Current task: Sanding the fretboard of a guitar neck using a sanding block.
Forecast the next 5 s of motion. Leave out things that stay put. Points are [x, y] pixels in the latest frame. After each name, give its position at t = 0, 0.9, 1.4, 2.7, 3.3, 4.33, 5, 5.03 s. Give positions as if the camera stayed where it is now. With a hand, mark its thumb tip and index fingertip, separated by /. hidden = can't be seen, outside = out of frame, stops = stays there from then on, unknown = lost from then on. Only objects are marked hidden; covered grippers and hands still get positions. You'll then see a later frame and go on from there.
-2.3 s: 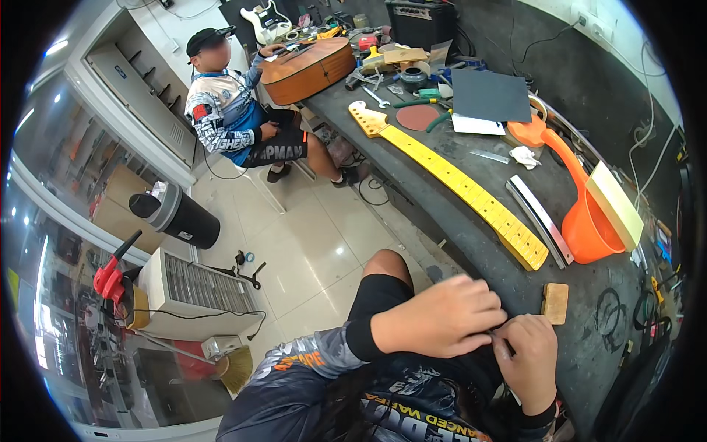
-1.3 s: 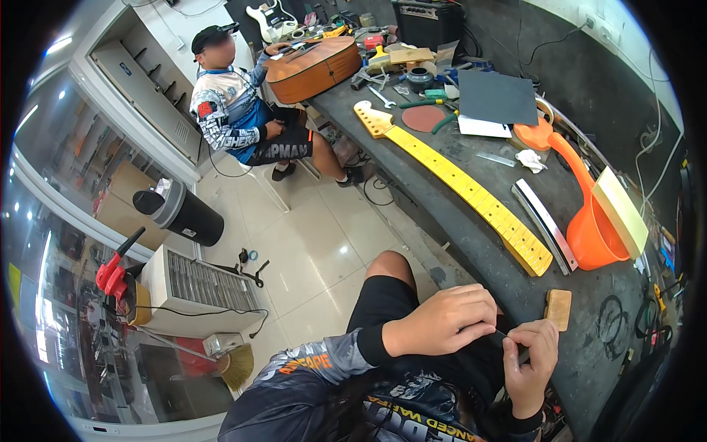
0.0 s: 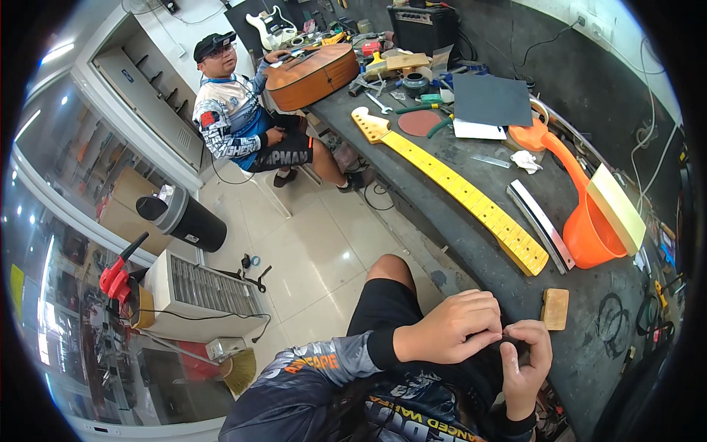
silver utility blade: [492, 161] [492, 161] [492, 161] [500, 132] [485, 292] [488, 316] stops
dark gray sandpaper piece: [505, 337] [507, 343] [511, 344] [536, 360] [521, 337] [510, 346] [503, 352] [502, 351]
left hand: [495, 340]/[492, 334] [501, 344]/[500, 336] [504, 342]/[506, 335] [490, 148]/[494, 127] [490, 294]/[485, 275] [486, 316]/[482, 317] [492, 324]/[485, 327] [492, 324]/[485, 327]
right hand: [500, 342]/[511, 341] [506, 345]/[517, 344] [512, 348]/[526, 347] [550, 343]/[549, 332] [520, 332]/[534, 314] [514, 330]/[518, 326] [505, 332]/[507, 334] [505, 332]/[507, 335]

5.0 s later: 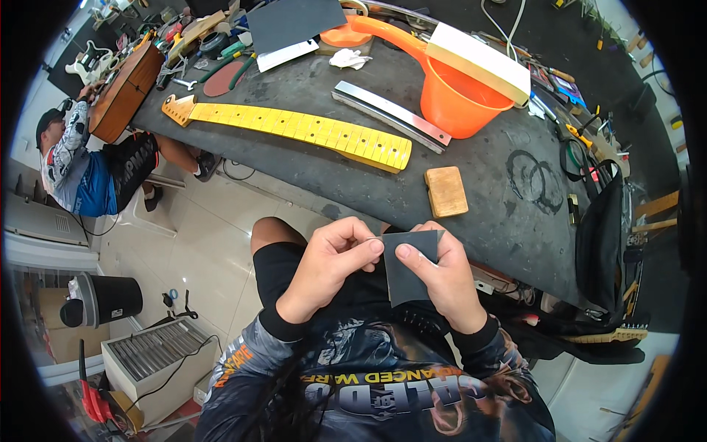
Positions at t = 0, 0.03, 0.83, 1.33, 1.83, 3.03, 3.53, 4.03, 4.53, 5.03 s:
silver utility blade: [378, 238] [377, 238] [369, 237] [371, 239] [370, 241] [370, 246] [375, 238] [280, 100] [314, 60] [315, 74]
dark gray sandpaper piece: [410, 266] [410, 266] [404, 267] [407, 269] [407, 273] [406, 269] [393, 278] [403, 279] [436, 274] [451, 254]
dark gray sandpaper piece: hidden hidden hidden hidden hidden hidden hidden hidden [410, 252] [417, 238]
left hand: [380, 244]/[374, 250] [379, 244]/[373, 251] [362, 234]/[359, 245] [357, 236]/[355, 247] [356, 234]/[354, 247] [360, 245]/[353, 254] [358, 235]/[353, 249] [253, 120]/[260, 127] [294, 60]/[292, 71] [419, 240]/[423, 210]
right hand: [399, 246]/[406, 245] [399, 246]/[405, 246] [395, 250]/[387, 248] [394, 254]/[392, 251] [393, 258]/[391, 258] [394, 255]/[385, 248] [379, 266]/[373, 259] [390, 272]/[384, 263] [426, 259]/[428, 230] [443, 238]/[445, 203]

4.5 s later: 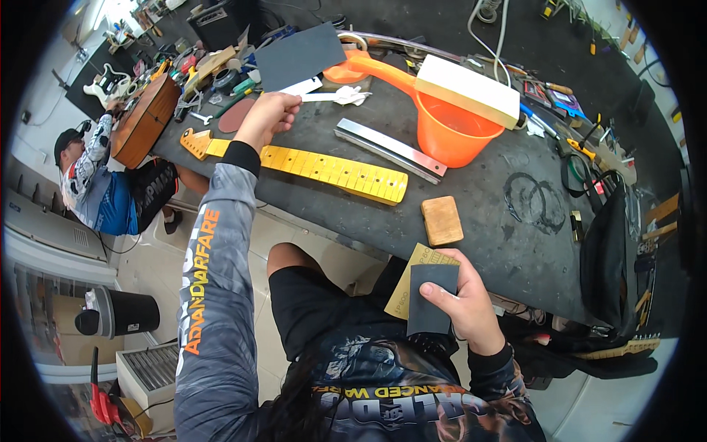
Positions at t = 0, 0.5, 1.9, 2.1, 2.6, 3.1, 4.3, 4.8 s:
wooden sanding block: [442, 220] [442, 220] [453, 232] [452, 229] [442, 256] [438, 260] [433, 260] [429, 260]
silver utility blade: [317, 97] [317, 114] stops
dark gray sandpaper piece: [432, 298] [444, 279] [520, 236] [527, 244] [470, 258] [444, 225] [441, 225] [437, 225]
dark gray sandpaper piece: [407, 278] [412, 266] [322, 52] stops
left hand: [299, 98]/[298, 108] [413, 267]/[418, 238] [447, 251]/[453, 215] [451, 244]/[456, 206] [430, 296]/[423, 243] [415, 287]/[426, 258] [412, 285]/[423, 255] [409, 286]/[418, 257]
right hand: [421, 285]/[425, 257] [435, 264]/[440, 231] [538, 242]/[548, 238] [549, 239]/[561, 233] [456, 250]/[454, 221] [462, 249]/[445, 234] [441, 259]/[441, 235] [437, 259]/[438, 236]

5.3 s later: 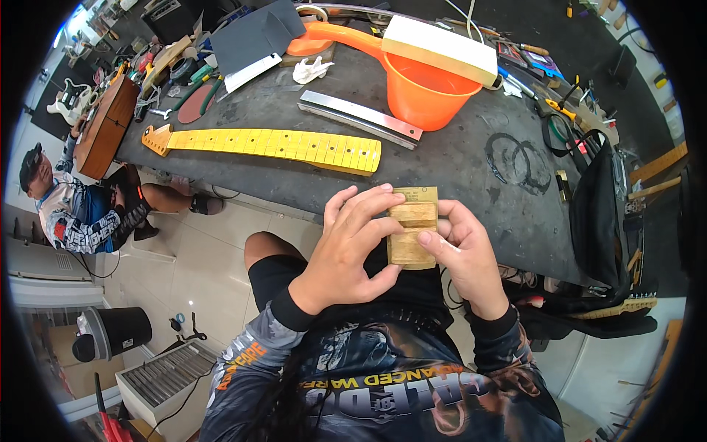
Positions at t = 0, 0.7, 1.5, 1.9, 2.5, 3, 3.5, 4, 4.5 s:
wooden sanding block: [413, 232] [404, 239] [398, 246] [399, 246] [401, 242] [392, 246] [382, 239] stops
dark gray sandpaper piece: [416, 194] [409, 201] [403, 209] [402, 209] [405, 210] [399, 217] stops
left hand: [395, 265]/[402, 226] [396, 268]/[430, 197] [388, 269]/[430, 200] [384, 268]/[429, 201] [383, 268]/[406, 234] [383, 282]/[394, 247] [378, 276]/[386, 240] stops
right hand: [420, 232]/[419, 208] [404, 234]/[404, 211] [399, 240]/[399, 214] [399, 237]/[398, 214] [402, 233]/[399, 216] [398, 243]/[392, 225] [389, 242]/[384, 214] [389, 242]/[384, 213] [397, 243]/[390, 211]

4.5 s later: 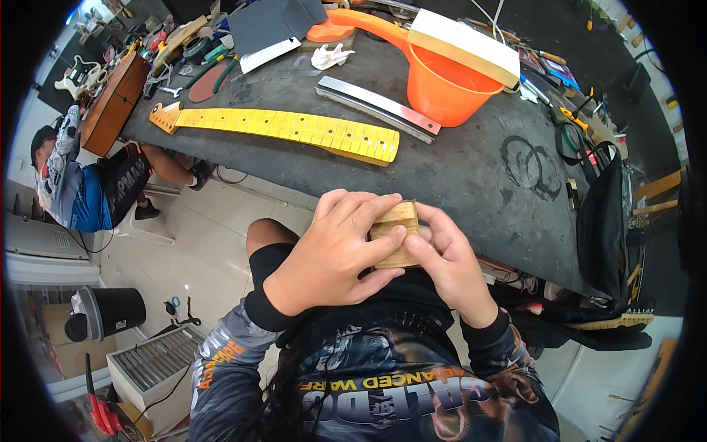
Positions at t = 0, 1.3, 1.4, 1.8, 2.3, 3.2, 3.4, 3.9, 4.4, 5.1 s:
wooden sanding block: [395, 234] [383, 239] [383, 238] [385, 225] [372, 224] [343, 206] [336, 202] [329, 199] [328, 198] [326, 216]
dark gray sandpaper piece: [413, 207] [386, 259] [386, 259] [407, 219] [390, 216] [360, 222] [353, 219] [343, 219] [339, 219] [332, 234]
left hand: [391, 273]/[404, 233] [392, 275]/[400, 236] [392, 273]/[398, 236] [388, 263]/[387, 226] [376, 263]/[373, 228] [363, 248]/[336, 214] [360, 244]/[328, 210] [350, 241]/[321, 208] [344, 241]/[315, 209] [289, 256]/[312, 221]
right hand: [410, 237]/[404, 204] [401, 262]/[395, 246] [397, 264]/[394, 247] [399, 257]/[409, 258] [394, 259]/[394, 257] [365, 247]/[372, 244] [361, 245]/[368, 242] [357, 247]/[366, 247] [354, 251]/[365, 252] [364, 222]/[370, 219]

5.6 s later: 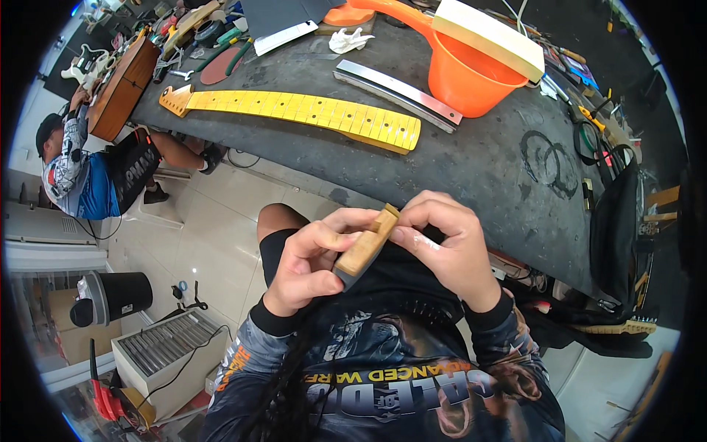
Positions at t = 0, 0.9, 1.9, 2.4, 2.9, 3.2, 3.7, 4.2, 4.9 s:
yellow guitar neck: [293, 107] [293, 107] [293, 107] [293, 107] [293, 107] [293, 107] [293, 107] [300, 138] [296, 138]
wooden sanding block: [366, 245] [381, 262] [338, 198] [342, 201] [339, 199] [339, 199] [346, 201] [275, 135] [357, 175]
dark gray sandpaper piece: [369, 263] [403, 256] [345, 221] [348, 225] [345, 222] [346, 223] [342, 231] [295, 128] hidden
left hand: [333, 289]/[347, 240] [355, 310]/[379, 259] [278, 229]/[343, 181] [282, 244]/[333, 184] [280, 238]/[335, 182] [283, 239]/[333, 181] [316, 246]/[330, 204] [287, 145]/[271, 123] [374, 197]/[365, 165]
right hand: [395, 234]/[399, 227] [418, 241]/[421, 236] [377, 228]/[382, 225] [383, 226]/[386, 225] [383, 224]/[385, 227] [386, 225]/[390, 227] [401, 179]/[409, 162] [407, 204]/[402, 160] [432, 173]/[412, 161]

